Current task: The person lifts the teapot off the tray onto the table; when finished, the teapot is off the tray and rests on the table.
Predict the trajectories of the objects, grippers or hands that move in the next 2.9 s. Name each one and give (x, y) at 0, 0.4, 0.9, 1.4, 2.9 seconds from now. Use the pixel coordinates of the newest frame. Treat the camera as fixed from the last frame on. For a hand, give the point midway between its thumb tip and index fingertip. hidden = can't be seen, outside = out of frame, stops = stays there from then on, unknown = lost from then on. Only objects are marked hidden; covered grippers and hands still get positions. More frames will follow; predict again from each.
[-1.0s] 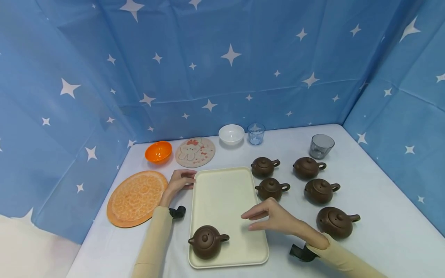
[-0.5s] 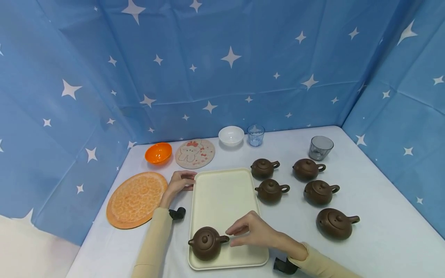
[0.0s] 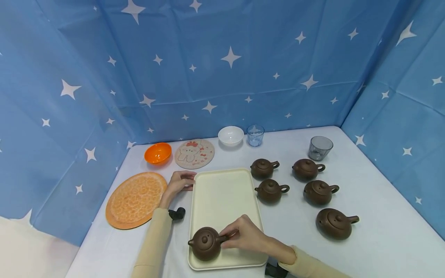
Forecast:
small brown clay teapot: (207, 243) (206, 244) (212, 240) (242, 229) (279, 229)
right hand: (223, 243) (222, 242) (229, 235) (260, 224) (297, 226)

